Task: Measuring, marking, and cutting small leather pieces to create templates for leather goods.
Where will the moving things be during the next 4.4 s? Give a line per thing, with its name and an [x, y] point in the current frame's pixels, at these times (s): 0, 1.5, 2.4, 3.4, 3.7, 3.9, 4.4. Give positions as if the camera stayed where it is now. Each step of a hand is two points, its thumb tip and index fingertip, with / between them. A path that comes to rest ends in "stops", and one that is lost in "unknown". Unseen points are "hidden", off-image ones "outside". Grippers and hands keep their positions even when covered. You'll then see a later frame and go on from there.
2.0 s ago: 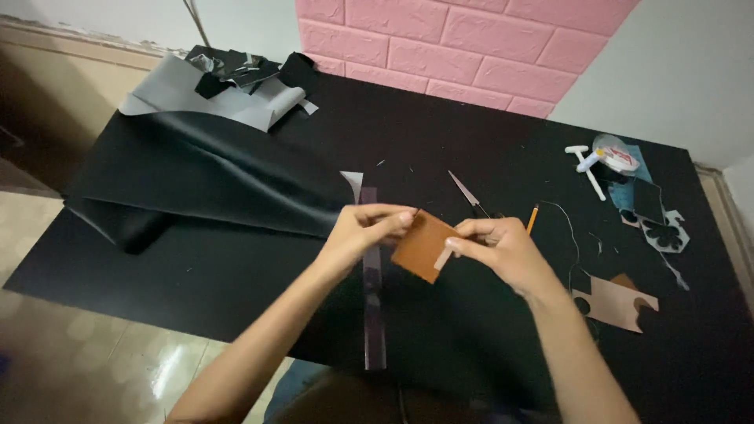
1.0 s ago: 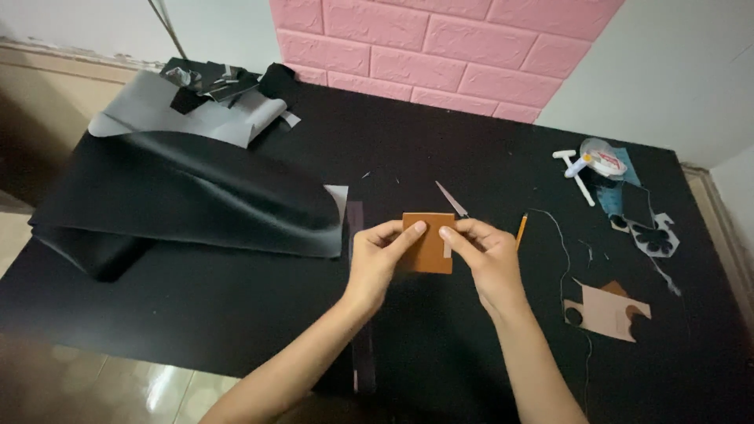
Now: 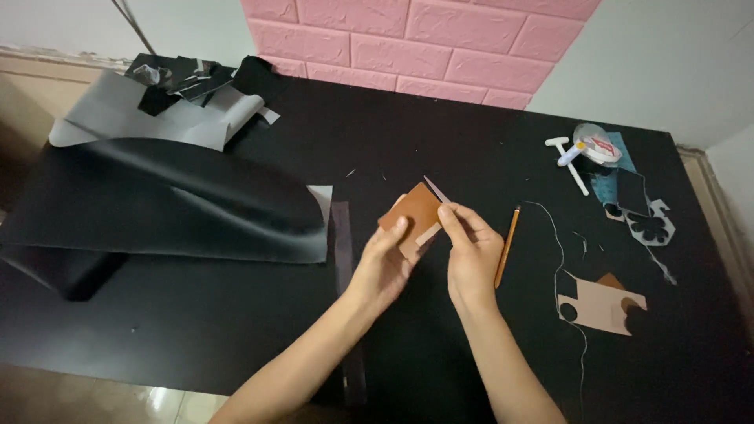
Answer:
brown notched leather piece: [412, 218] [362, 202] [362, 204] stops
pale tan rectangular leather piece: [425, 236] [370, 218] [368, 220] [371, 221] stops
scissors with amber handles: [439, 194] [444, 207] [407, 244] stops
left hand: [409, 213]/[411, 197] [378, 196]/[372, 203] [376, 201]/[372, 205] [377, 204]/[374, 203] stops
right hand: [439, 208]/[441, 203] [460, 233]/[462, 228] [401, 269]/[419, 282] stops

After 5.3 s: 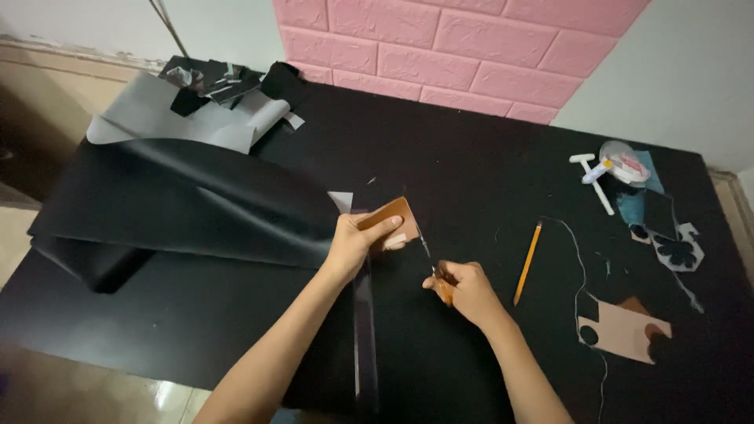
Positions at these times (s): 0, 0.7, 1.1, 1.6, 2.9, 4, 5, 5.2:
brown notched leather piece: [392, 220] [393, 221] [392, 222] [391, 223] [363, 200] [385, 215] [427, 244] [405, 208]
pale tan rectangular leather piece: [397, 238] [398, 240] [397, 239] [396, 241] hidden [395, 228] [408, 200] [411, 195]
scissors with amber handles: [429, 254] [426, 250] [428, 249] [433, 248] [449, 191] stops
left hand: [409, 219]/[402, 224] [411, 218]/[401, 227] [414, 216]/[406, 224] [413, 222]/[403, 226] [373, 194]/[376, 207] [389, 216]/[391, 213] [413, 238]/[411, 239] [391, 209]/[390, 206]
right hand: [420, 281]/[439, 292] [424, 277]/[440, 289] [428, 278]/[444, 291] [432, 274]/[445, 288] [368, 230]/[384, 196] [491, 284]/[493, 256] [429, 223]/[423, 206] [439, 213]/[432, 216]

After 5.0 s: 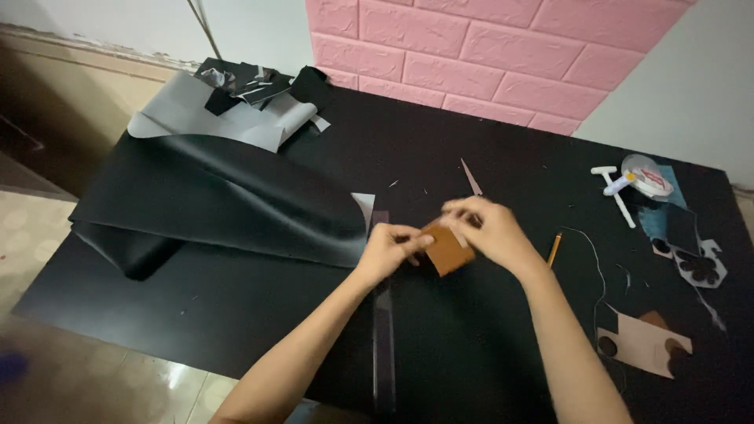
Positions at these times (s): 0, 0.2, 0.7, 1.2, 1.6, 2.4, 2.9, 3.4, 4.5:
brown notched leather piece: [447, 246] [427, 210] [434, 223] [435, 222] [436, 224] [485, 211] [474, 218] [449, 223] [445, 228]
pale tan rectangular leather piece: [430, 202] [432, 197] [437, 210] [437, 210] [439, 212] [426, 212] [434, 221] [433, 228] [446, 214]
left hand: [433, 239]/[431, 240] [413, 210]/[411, 207] [419, 223]/[418, 222] [419, 222]/[418, 221] [420, 221]/[419, 219] [409, 215]/[407, 205] [416, 226]/[418, 217] [423, 228]/[428, 220] [426, 232]/[427, 220]
right hand: [451, 225]/[445, 209] [461, 216]/[452, 219] [442, 237]/[440, 238] [444, 236]/[442, 236] [447, 239]/[444, 238] [501, 226]/[503, 220] [484, 226]/[488, 225] [465, 233]/[470, 229] [458, 235]/[466, 228]

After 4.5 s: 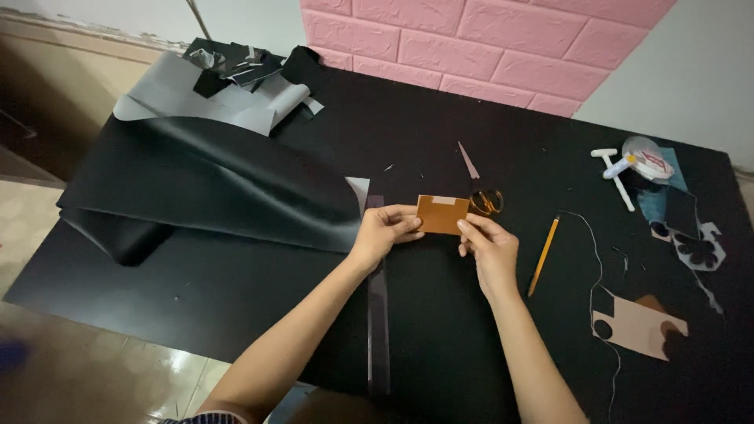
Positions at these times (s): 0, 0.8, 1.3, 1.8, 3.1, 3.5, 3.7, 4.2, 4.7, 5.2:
brown notched leather piece: [442, 216] [431, 225] stops
pale tan rectangular leather piece: [443, 201] [431, 212] stops
large black leather sheet with grey backing: [198, 179] [198, 179] [198, 179] [198, 179] hidden [84, 126] [191, 117] [213, 175] [217, 174] [215, 166]
left hand: [422, 220]/[424, 208] [416, 222]/[414, 206] [391, 269]/[392, 233] [354, 278]/[353, 246] unknown

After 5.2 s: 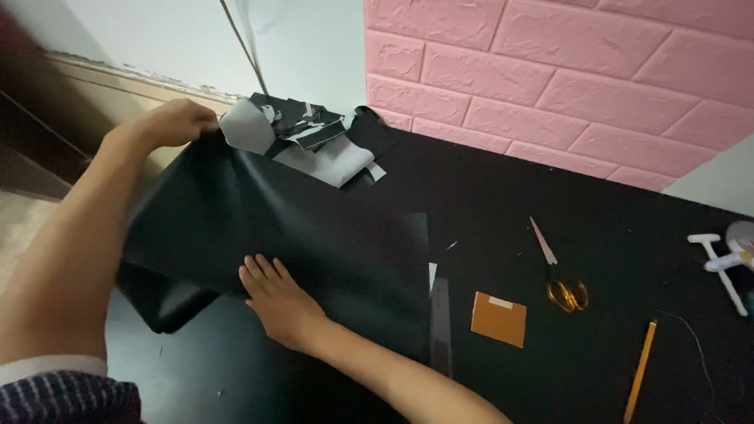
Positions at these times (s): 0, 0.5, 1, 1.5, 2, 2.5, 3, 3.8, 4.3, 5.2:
large black leather sheet with grey backing: [265, 236] [272, 236] [279, 230] [271, 234] [246, 237] [249, 235] [260, 249] [239, 288] [239, 304] [233, 324]
left hand: [206, 129]/[217, 133] [208, 119]/[209, 115] [194, 130]/[204, 130] [211, 178]/[177, 177] [186, 178]/[159, 175] [181, 163]/[210, 184] [233, 185]/[232, 162] [185, 281]/[200, 254] [194, 281]/[180, 268] [321, 324]/[278, 274]
right hand: [249, 302]/[238, 271] [249, 296]/[241, 265] [251, 299]/[239, 269] [251, 297]/[242, 268] [309, 270]/[330, 233] [308, 251]/[338, 224] [303, 210]/[366, 187] [314, 247]/[322, 238] [470, 326]/[458, 283] outside

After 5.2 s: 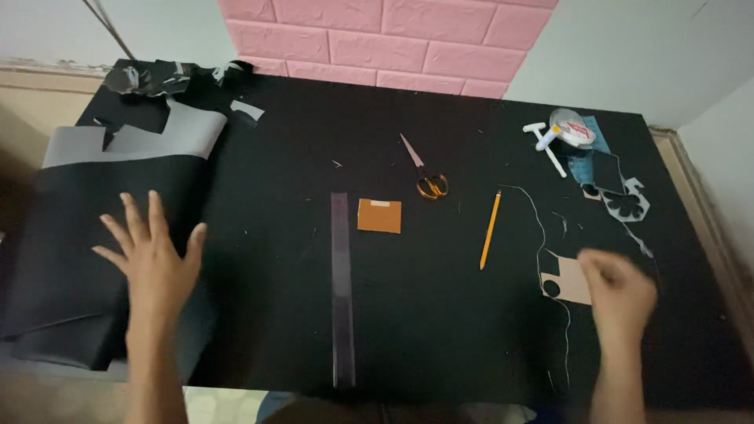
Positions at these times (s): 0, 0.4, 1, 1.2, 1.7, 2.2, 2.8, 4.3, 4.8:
translucent plastic ruler: [342, 286] [342, 286] [342, 286] [342, 286] [342, 286] [343, 288] [322, 274] [341, 276] [365, 270]
left hand: [203, 230]/[152, 195] [203, 251]/[152, 204] [206, 252]/[165, 206] [202, 253]/[163, 207] [220, 257]/[187, 209] [356, 280]/[356, 246] [343, 229]/[347, 209] [328, 278]/[311, 238] [351, 182]/[348, 153]
right hand: [582, 261]/[584, 254] [516, 182]/[514, 168] [520, 185]/[517, 162] [519, 187]/[521, 168] [515, 194]/[515, 170] [399, 211]/[404, 196] [382, 216]/[389, 195] [321, 334]/[335, 289] [358, 332]/[374, 301]

